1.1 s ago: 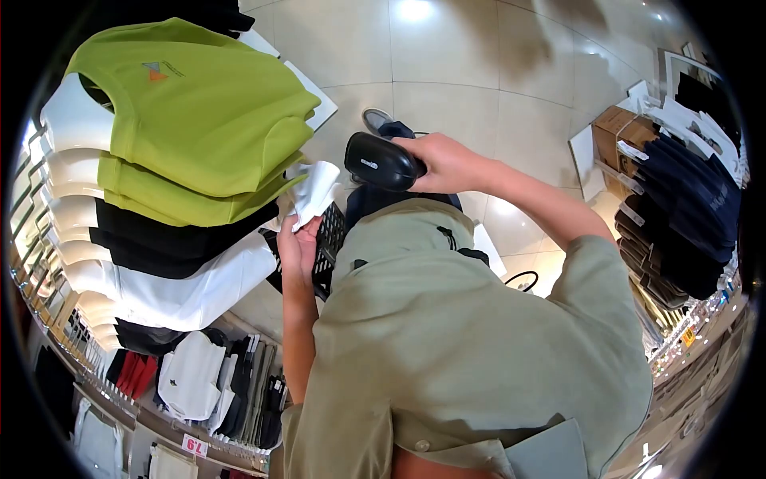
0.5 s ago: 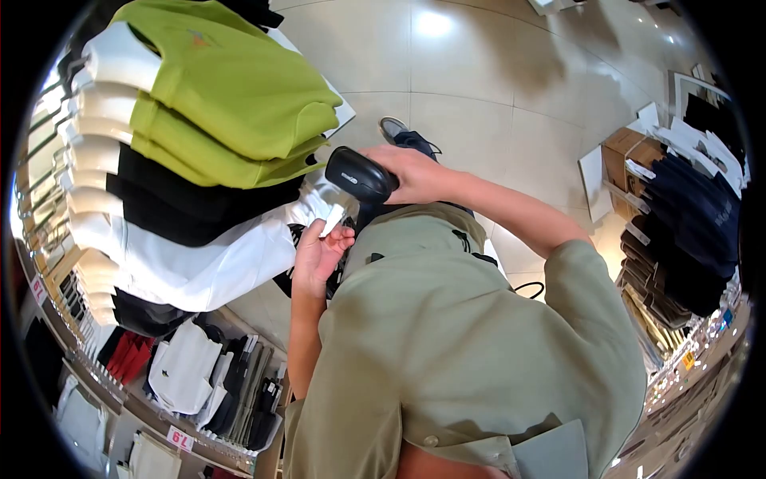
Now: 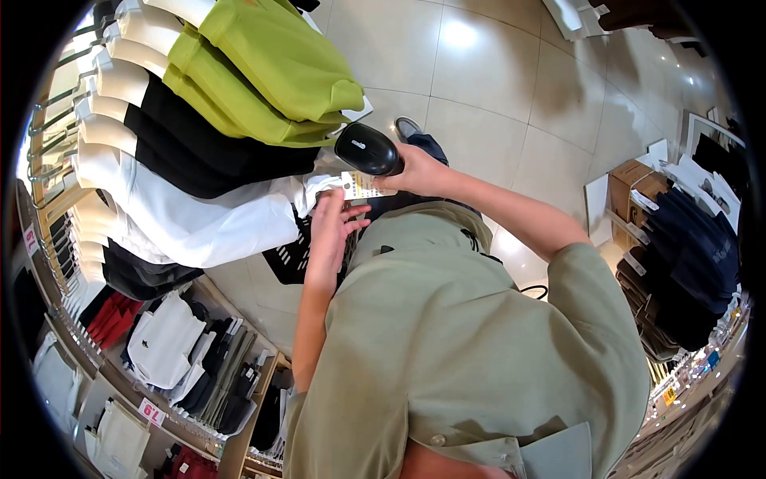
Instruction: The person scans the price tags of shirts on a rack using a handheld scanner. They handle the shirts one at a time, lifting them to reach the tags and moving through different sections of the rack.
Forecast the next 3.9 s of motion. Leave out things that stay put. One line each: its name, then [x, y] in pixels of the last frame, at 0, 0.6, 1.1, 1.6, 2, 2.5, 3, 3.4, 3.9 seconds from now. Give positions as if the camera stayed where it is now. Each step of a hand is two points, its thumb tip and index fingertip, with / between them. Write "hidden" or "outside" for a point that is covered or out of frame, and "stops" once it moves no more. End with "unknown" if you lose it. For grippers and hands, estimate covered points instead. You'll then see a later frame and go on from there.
black handheld barcode scanner: [369, 150] [383, 154] [409, 198] [404, 197] [407, 182] [409, 173] [411, 170] [359, 196] [301, 256]
white shirt with price tag: [203, 225] [212, 216] [200, 209] [199, 209] [198, 205] [198, 201] [220, 184] [183, 194] [183, 194]
left hand: [335, 188]/[350, 189] [342, 192]/[346, 186] [320, 190]/[321, 186] [324, 192]/[325, 186] [330, 191]/[331, 187] [334, 191]/[334, 188] [339, 192]/[333, 185] [378, 224]/[367, 201] [356, 250]/[340, 238]
right hand: [376, 187]/[366, 153] [387, 190]/[380, 163] [429, 223]/[419, 198] [425, 221]/[417, 198] [428, 208]/[417, 182] [431, 196]/[420, 171] [436, 195]/[419, 168] [373, 230]/[358, 200] [394, 254]/[372, 204]

